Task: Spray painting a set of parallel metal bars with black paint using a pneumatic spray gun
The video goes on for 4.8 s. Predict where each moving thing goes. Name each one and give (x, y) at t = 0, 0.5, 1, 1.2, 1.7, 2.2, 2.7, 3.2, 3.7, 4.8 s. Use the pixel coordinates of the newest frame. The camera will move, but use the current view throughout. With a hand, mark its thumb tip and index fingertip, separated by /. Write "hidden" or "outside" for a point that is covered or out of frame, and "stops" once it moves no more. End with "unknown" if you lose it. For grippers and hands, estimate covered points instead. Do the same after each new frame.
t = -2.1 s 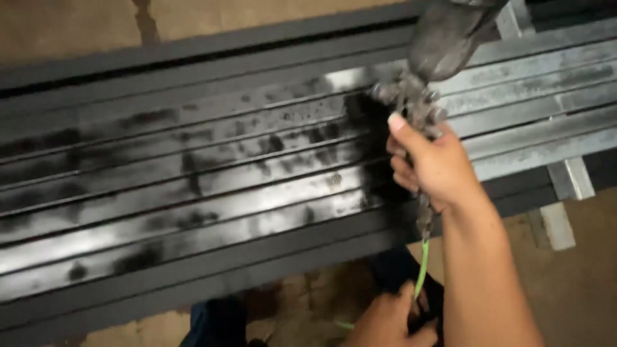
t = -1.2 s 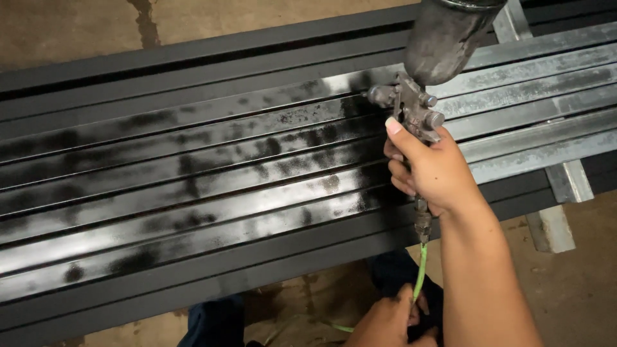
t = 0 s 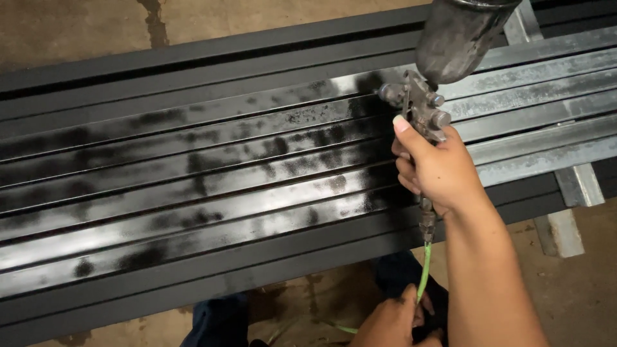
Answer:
metal spray gun with paint cup: (422, 94) (421, 89) (415, 85) (405, 90) (395, 91) (395, 88) (393, 89) (393, 92) (401, 93) (395, 99)
green air hose: (424, 276) (423, 270) (421, 264) (421, 266) (418, 265) (414, 263) (416, 265) (420, 268) (424, 270) (425, 275)
left hand: (441, 334)/(423, 310) (438, 328)/(425, 306) (438, 327)/(420, 296) (441, 331)/(428, 290) (436, 330)/(413, 300) (438, 327)/(414, 301) (436, 331)/(415, 302) (438, 330)/(423, 297) (441, 335)/(417, 307) (444, 338)/(420, 308)
right hand: (397, 120)/(413, 142) (397, 114)/(411, 136) (393, 110)/(408, 132) (382, 115)/(398, 137) (373, 116)/(390, 138) (373, 112)/(390, 135) (370, 114)/(388, 137) (371, 117)/(386, 139) (379, 118)/(395, 139) (373, 125)/(390, 148)

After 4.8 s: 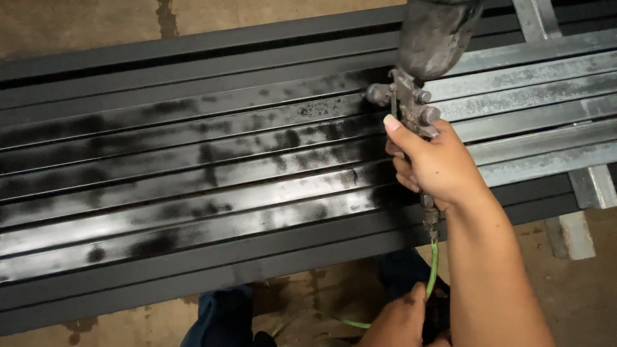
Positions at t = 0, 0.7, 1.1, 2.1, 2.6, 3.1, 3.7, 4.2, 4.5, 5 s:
metal spray gun with paint cup: (410, 93) (389, 101) (399, 95) (473, 135) (518, 219) (566, 245) (554, 245) (560, 243) (530, 242) (537, 239)
green air hose: (433, 272) (426, 274) (427, 273) (450, 310) outside outside outside outside outside outside
left hand: (450, 335)/(426, 305) (443, 335)/(419, 291) (436, 332)/(420, 300) outside/(438, 333) outside outside outside outside outside outside
right hand: (387, 119)/(403, 143) (367, 129)/(388, 150) (379, 123)/(398, 142) (441, 170)/(417, 158) (487, 249)/(468, 229) (540, 268)/(546, 251) (532, 254)/(528, 219) (527, 251)/(529, 212) (505, 254)/(500, 214) (513, 250)/(513, 209)

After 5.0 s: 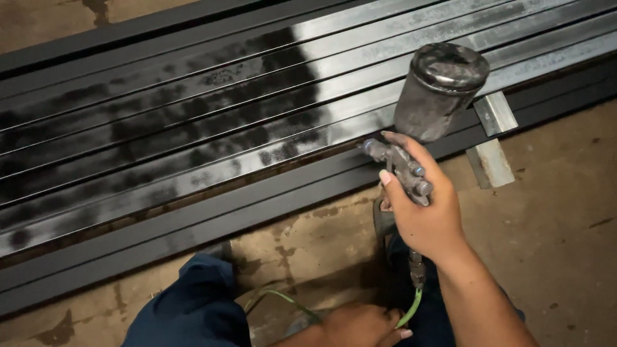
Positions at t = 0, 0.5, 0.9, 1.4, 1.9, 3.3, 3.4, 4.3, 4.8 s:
metal spray gun with paint cup: (405, 159) (425, 156) (401, 163) (396, 165) (411, 159) (388, 165) (387, 164) (416, 151) (426, 146)
right hand: (386, 173)/(385, 137) (406, 168)/(406, 134) (380, 178)/(381, 144) (376, 179)/(375, 145) (390, 173)/(391, 139) (370, 180)/(367, 145) (368, 179)/(367, 145) (394, 163)/(397, 131) (403, 159)/(408, 127)

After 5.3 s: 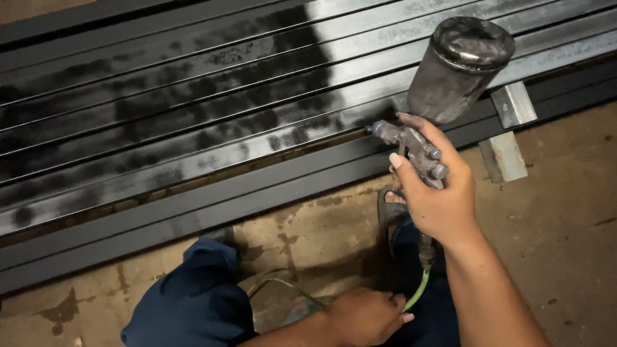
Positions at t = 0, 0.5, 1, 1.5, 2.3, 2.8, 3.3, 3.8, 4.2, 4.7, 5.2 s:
metal spray gun with paint cup: (418, 142) (403, 146) (414, 138) (438, 131) (419, 134) (405, 135) (411, 128) (429, 124) (444, 121) (444, 124) (441, 126)
green air hose: (417, 294) (415, 294) (414, 290) (418, 287) (417, 288) (413, 287) (412, 282) (415, 281) (418, 279) (423, 284) (426, 288)
left hand: (410, 319)/(391, 317) (409, 318)/(391, 316) (410, 316)/(393, 311) (410, 314)/(392, 308) (409, 313)/(393, 308) (408, 312)/(390, 308) (407, 310)/(390, 306) (409, 315)/(394, 303) (409, 312)/(394, 300) (409, 315)/(394, 304) (410, 316)/(394, 311)
right hand: (396, 155)/(400, 121) (379, 160)/(380, 126) (391, 152)/(396, 118) (413, 143)/(420, 110) (396, 148)/(400, 114) (382, 149)/(385, 113) (387, 142)/(392, 107) (404, 137)/(412, 103) (417, 132)/(429, 97) (418, 136)/(426, 99) (415, 141)/(424, 105)

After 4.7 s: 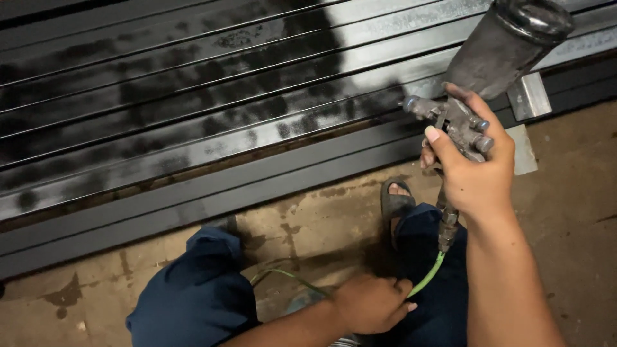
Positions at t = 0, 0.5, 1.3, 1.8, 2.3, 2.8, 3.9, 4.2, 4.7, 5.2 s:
metal spray gun with paint cup: (460, 114) (457, 116) (453, 128) (450, 129) (444, 127) (423, 143) (468, 101) (466, 109) (458, 91) (465, 106)
green air hose: (428, 277) (431, 281) (432, 287) (428, 285) (424, 283) (424, 292) (424, 260) (432, 277) (424, 261) (439, 278)
left hand: (413, 307)/(397, 295) (414, 308)/(398, 302) (414, 313)/(401, 307) (413, 311)/(400, 306) (412, 311)/(397, 299) (412, 319)/(398, 310) (410, 278)/(395, 278) (421, 302)/(403, 296) (421, 282)/(402, 286) (425, 298)/(410, 295)
right hand: (433, 126)/(443, 87) (428, 132)/(440, 94) (427, 140)/(436, 106) (424, 142)/(432, 107) (418, 140)/(427, 105) (397, 159)/(402, 121) (454, 108)/(452, 84) (441, 117)/(444, 89) (433, 101)/(439, 67) (439, 119)/(445, 85)

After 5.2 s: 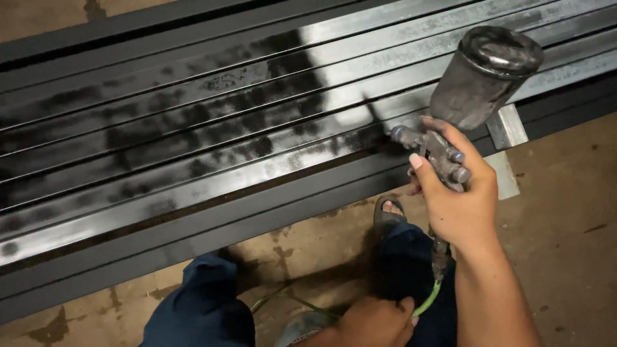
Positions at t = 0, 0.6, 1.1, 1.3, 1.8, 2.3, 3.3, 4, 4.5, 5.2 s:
metal spray gun with paint cup: (440, 145) (427, 140) (404, 143) (397, 146) (410, 140) (417, 137) (410, 139) (405, 145) (397, 150) (428, 141)
green air hose: (428, 302) (420, 292) (414, 293) (413, 293) (413, 292) (413, 289) (412, 289) (416, 297) (419, 300) (424, 297)
right hand: (417, 156)/(421, 124) (403, 151)/(408, 118) (382, 155)/(383, 121) (375, 158)/(375, 123) (389, 152)/(390, 121) (396, 148)/(398, 116) (390, 150)/(391, 119) (383, 158)/(384, 125) (376, 163)/(374, 132) (410, 153)/(414, 121)

